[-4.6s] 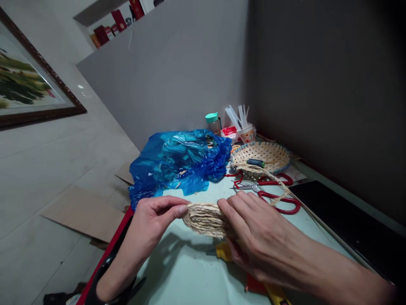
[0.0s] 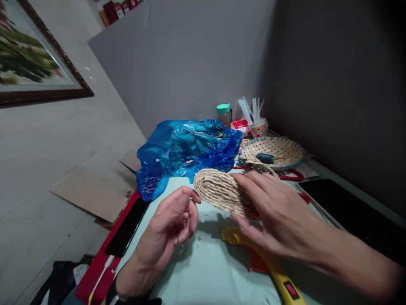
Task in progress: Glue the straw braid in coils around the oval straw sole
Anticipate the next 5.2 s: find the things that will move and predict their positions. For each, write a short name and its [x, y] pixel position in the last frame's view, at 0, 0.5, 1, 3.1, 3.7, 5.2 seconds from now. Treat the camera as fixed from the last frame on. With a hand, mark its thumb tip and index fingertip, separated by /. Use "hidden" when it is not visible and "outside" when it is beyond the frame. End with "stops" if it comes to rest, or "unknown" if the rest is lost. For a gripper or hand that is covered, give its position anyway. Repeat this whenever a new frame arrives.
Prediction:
oval coiled straw sole with braid tail: [223, 191] [196, 190] [193, 191] [163, 236] [196, 219] [222, 221]
left hand: [192, 189]/[197, 202] [209, 195]/[204, 193] [193, 193]/[193, 196] unknown
right hand: [237, 209]/[231, 180] [207, 208]/[203, 170] [208, 238]/[207, 210] [209, 212]/[205, 215] [221, 226]/[226, 214] [249, 190]/[256, 187]

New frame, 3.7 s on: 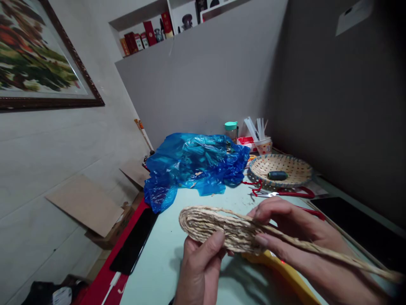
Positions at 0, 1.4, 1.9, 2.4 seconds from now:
oval coiled straw sole with braid tail: [222, 230] [246, 234] [253, 246] [264, 258]
left hand: [223, 228]/[217, 207] [232, 218]/[223, 216] [239, 226]/[230, 226] [243, 232]/[231, 228]
right hand: [252, 237]/[253, 225] [271, 203]/[275, 201] [264, 187]/[260, 184] unknown

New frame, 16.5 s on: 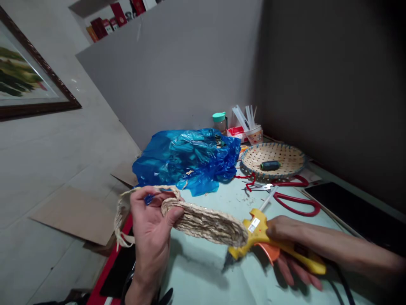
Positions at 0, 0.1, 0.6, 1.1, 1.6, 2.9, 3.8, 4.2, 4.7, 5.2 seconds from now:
oval coiled straw sole with braid tail: [204, 224] [211, 232] [261, 279] [259, 268] [255, 261] [249, 257] [253, 255] [249, 252] [244, 252] [233, 241]
yellow hot glue gun: hidden [270, 242] [294, 268] stops
left hand: [179, 202]/[158, 192] [187, 206]/[173, 197] [236, 234]/[225, 222] [232, 227]/[227, 221] [228, 222]/[229, 222] [224, 219]/[221, 221] [221, 220]/[222, 222] [220, 218]/[220, 219] [220, 216]/[218, 216] [216, 212]/[212, 211]

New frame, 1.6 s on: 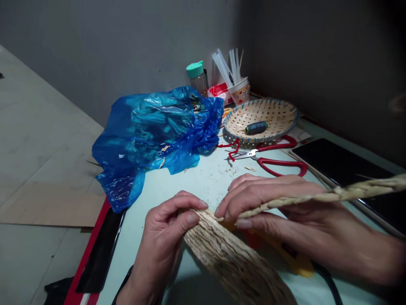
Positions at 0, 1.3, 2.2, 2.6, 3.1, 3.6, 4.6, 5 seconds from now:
oval coiled straw sole with braid tail: [233, 261] [226, 253] [230, 252] [226, 246] [221, 243] [209, 228] [219, 224] [224, 232]
left hand: [203, 208]/[203, 208] [197, 205]/[194, 206] [193, 207]/[194, 210] [193, 203]/[192, 205] [194, 200]/[191, 200] [189, 196]/[186, 194] [219, 237]/[211, 196] [227, 245]/[216, 201]
right hand: [229, 218]/[226, 231] [234, 215]/[220, 230] [239, 219]/[235, 232] [238, 224]/[233, 234] [234, 222]/[238, 236] [230, 234]/[216, 189] [233, 269]/[219, 179] [240, 274]/[216, 187]

